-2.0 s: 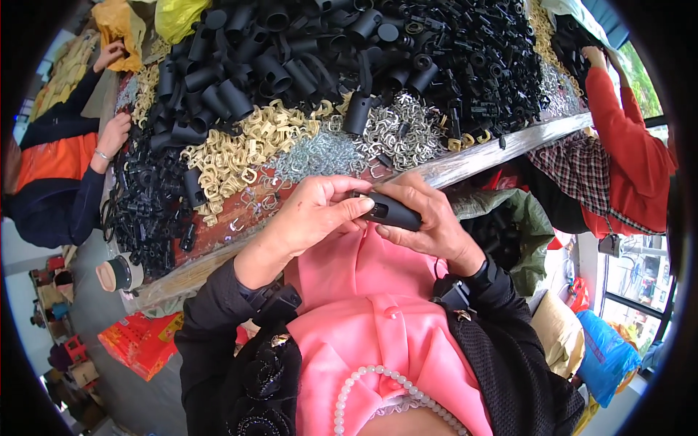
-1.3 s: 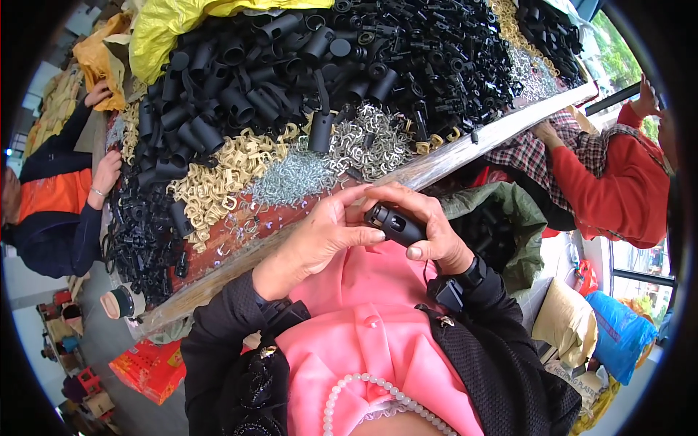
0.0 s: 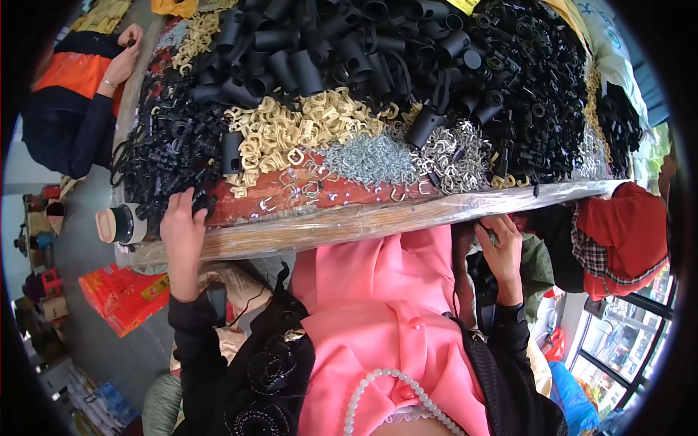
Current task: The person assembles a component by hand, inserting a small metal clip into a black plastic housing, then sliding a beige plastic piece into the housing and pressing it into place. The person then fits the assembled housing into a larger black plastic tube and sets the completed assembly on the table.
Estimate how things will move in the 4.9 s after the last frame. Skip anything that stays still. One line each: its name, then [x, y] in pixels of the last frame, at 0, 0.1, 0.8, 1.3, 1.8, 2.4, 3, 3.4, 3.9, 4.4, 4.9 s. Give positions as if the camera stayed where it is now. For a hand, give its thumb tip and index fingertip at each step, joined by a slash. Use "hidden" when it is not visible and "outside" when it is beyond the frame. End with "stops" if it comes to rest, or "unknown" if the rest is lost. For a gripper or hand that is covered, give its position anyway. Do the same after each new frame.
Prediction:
black plastic housing: hidden hidden [206, 199] [366, 185] [396, 193] [395, 196] [410, 215] [415, 220] [403, 197] [391, 192] [414, 185]
small metal clip: hidden hidden hidden [411, 179] [420, 208] [416, 211] hidden hidden hidden hidden hidden
left hand: [198, 206]/[190, 189] [196, 208]/[189, 190] [206, 208]/[200, 195] [363, 198]/[368, 183] [413, 198]/[415, 204] [411, 203]/[414, 208] [399, 207]/[418, 202] [410, 226]/[427, 222] [390, 200]/[406, 197] [374, 194]/[393, 191] [400, 186]/[413, 186]
right hand: [484, 229]/[488, 221] [479, 226]/[482, 218] [416, 193]/[418, 186] [418, 185]/[421, 180] [424, 211]/[429, 206] [421, 220]/[428, 214] [420, 226]/[425, 220] [418, 238]/[422, 231] [446, 174]/[447, 166] [458, 159]/[460, 158] [456, 160]/[454, 163]

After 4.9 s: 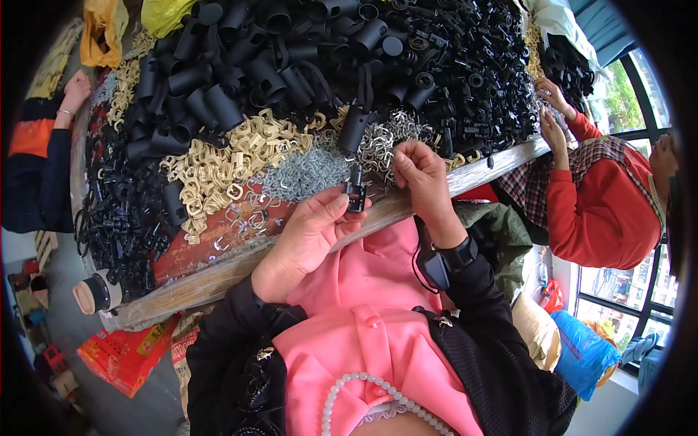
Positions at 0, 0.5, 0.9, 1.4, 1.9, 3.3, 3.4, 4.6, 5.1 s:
black plastic housing: [356, 191] [351, 194] [354, 188] [346, 186] [359, 188] [364, 204] [365, 204] [375, 217] [370, 221]
small metal clip: [394, 156] [362, 194] [374, 187] [358, 194] [371, 194] hidden hidden hidden hidden
left hand: [340, 197]/[356, 191] [339, 200]/[361, 192] [339, 196]/[356, 184] [333, 195]/[345, 184] [339, 194]/[351, 180] [350, 210]/[366, 202] [349, 211]/[366, 202] [358, 223]/[371, 214] [362, 228]/[374, 220]
right hand: [397, 153]/[395, 156] [373, 197]/[367, 203] [384, 188]/[378, 195] [369, 201]/[372, 203] [381, 207]/[383, 201] [378, 242]/[383, 214] [380, 240]/[386, 214] [385, 229]/[394, 224] [380, 235]/[386, 230]

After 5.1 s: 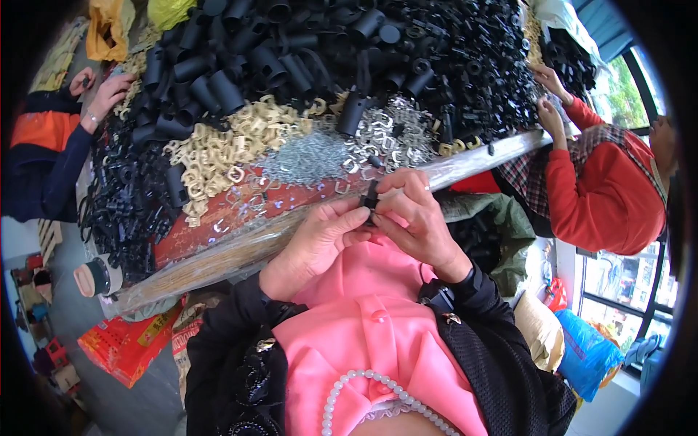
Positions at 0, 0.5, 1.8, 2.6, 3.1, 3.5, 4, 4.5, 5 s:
black plastic housing: [370, 203] [266, 180] [285, 192] [355, 193] [363, 194] [366, 192] [370, 185] [367, 188] [365, 190]
beige plastic piece: hidden hidden [313, 199] [362, 203] [367, 198] [371, 191] [375, 190] [368, 192] [363, 196]
left hand: [362, 209]/[374, 202] [276, 200]/[266, 181] [272, 207]/[289, 183] [343, 209]/[354, 193] [352, 205]/[362, 196] [353, 201]/[361, 196] [363, 197]/[371, 189] [360, 196]/[367, 192] [351, 194]/[359, 196]
right hand: [380, 217]/[386, 211] [364, 212]/[373, 198] [346, 213]/[349, 208] [377, 191]/[373, 194] [379, 185]/[369, 183] [385, 176]/[370, 168] [388, 174]/[375, 166] [380, 179]/[373, 183] [374, 183]/[371, 182]

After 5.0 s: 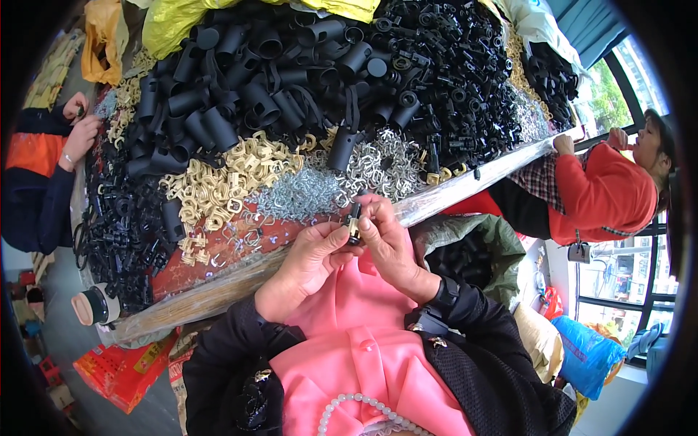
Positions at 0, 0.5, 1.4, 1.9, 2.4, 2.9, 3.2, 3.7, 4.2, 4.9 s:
black plastic tube: [404, 110] [404, 110] [404, 110] [404, 110] [404, 110] [404, 110] [404, 110] [404, 110] [415, 118] [443, 186]
black plastic housing: [354, 223] [357, 226] [349, 221] [388, 251] [403, 282] [412, 297] [399, 290] [341, 243] [318, 244] [337, 260]
beige plastic piece: [353, 229] [356, 233] [349, 228] [386, 259] [400, 290] [405, 301] [391, 294] [336, 252] [314, 252] [331, 266]
small metal clip: hidden hidden [393, 176] [396, 261] [408, 293] hidden hidden hidden hidden hidden
left hand: [342, 228]/[349, 229] [346, 234]/[357, 232] [342, 233]/[348, 224] [382, 268]/[387, 255] [396, 300]/[402, 283] [401, 310]/[416, 303] [387, 303]/[403, 290] [328, 255]/[345, 239] [308, 253]/[314, 233] [328, 269]/[333, 247]
right hand: [363, 216]/[360, 215] [392, 171]/[391, 158] [393, 183]/[395, 174] [404, 263]/[408, 259] [408, 295]/[418, 289] [403, 305]/[417, 295] [394, 302]/[403, 294] [421, 150]/[419, 134] [414, 131]/[416, 103] [445, 187]/[445, 164]

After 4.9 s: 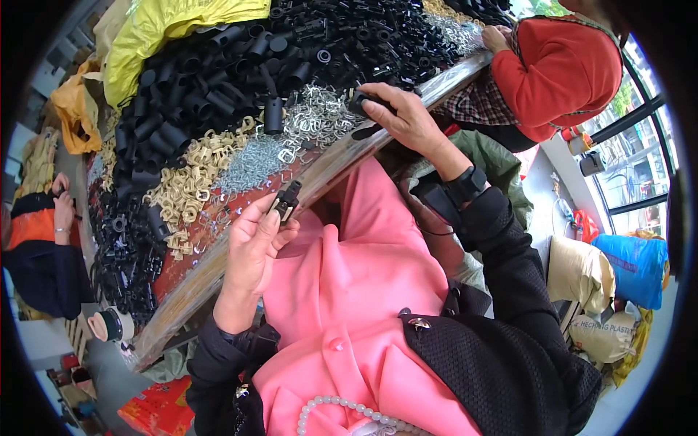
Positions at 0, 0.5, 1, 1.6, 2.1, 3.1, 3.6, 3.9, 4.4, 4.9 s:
black plastic tube: [371, 106] [345, 142] [354, 156] [342, 172] [339, 173] [348, 171] [343, 170] [349, 177] [332, 196] hidden
black plastic housing: [285, 203] [296, 189] [317, 170] [311, 178] [308, 168] [329, 162] [325, 163] hidden hidden hidden
beige plastic piece: [281, 210] [289, 195] [311, 169] [310, 178] hidden hidden hidden hidden hidden hidden
left hand: [275, 211]/[281, 194] [284, 197]/[290, 184] [310, 173]/[314, 164] [311, 179]/[313, 171] [322, 180]/[299, 144] [348, 182]/[331, 151] [344, 181]/[330, 155] [343, 183]/[326, 161] [326, 144]/[328, 131] [162, 221]/[154, 216]
right hand: [369, 104]/[363, 87] [340, 148]/[335, 130] [348, 170]/[342, 148] [338, 196]/[320, 160] [333, 198]/[318, 144] [382, 184]/[321, 140] [369, 173]/[318, 147] [368, 179]/[327, 161] [339, 219]/[315, 190] [441, 199]/[441, 173]

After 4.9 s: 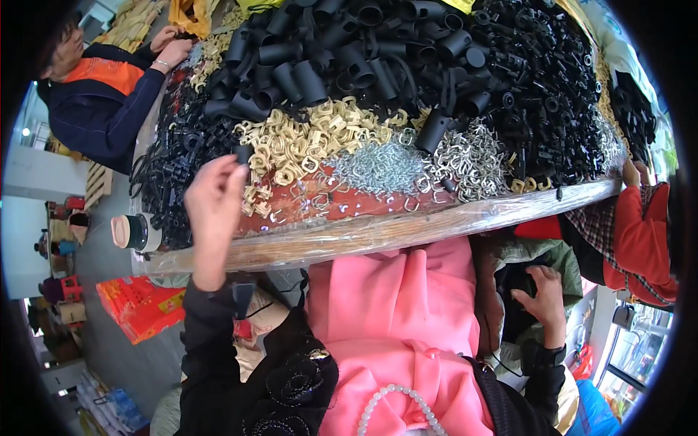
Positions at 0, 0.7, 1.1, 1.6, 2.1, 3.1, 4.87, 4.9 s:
black plastic housing: hidden [208, 189] [363, 203] [404, 200] [422, 212] [410, 180] [426, 194] [429, 196]
left hand: [246, 171]/[237, 159] [221, 199]/[224, 188] [357, 210]/[371, 187] [397, 195]/[411, 193] [407, 200]/[422, 209] [390, 186]/[409, 183] [405, 203]/[419, 190] [408, 205]/[423, 191]
right hand: [513, 296]/[527, 272] [446, 212]/[445, 201] [421, 198]/[425, 194] [427, 215]/[429, 207] [427, 232]/[430, 223] [480, 178]/[482, 165] [458, 204]/[454, 207] [458, 206]/[454, 209]

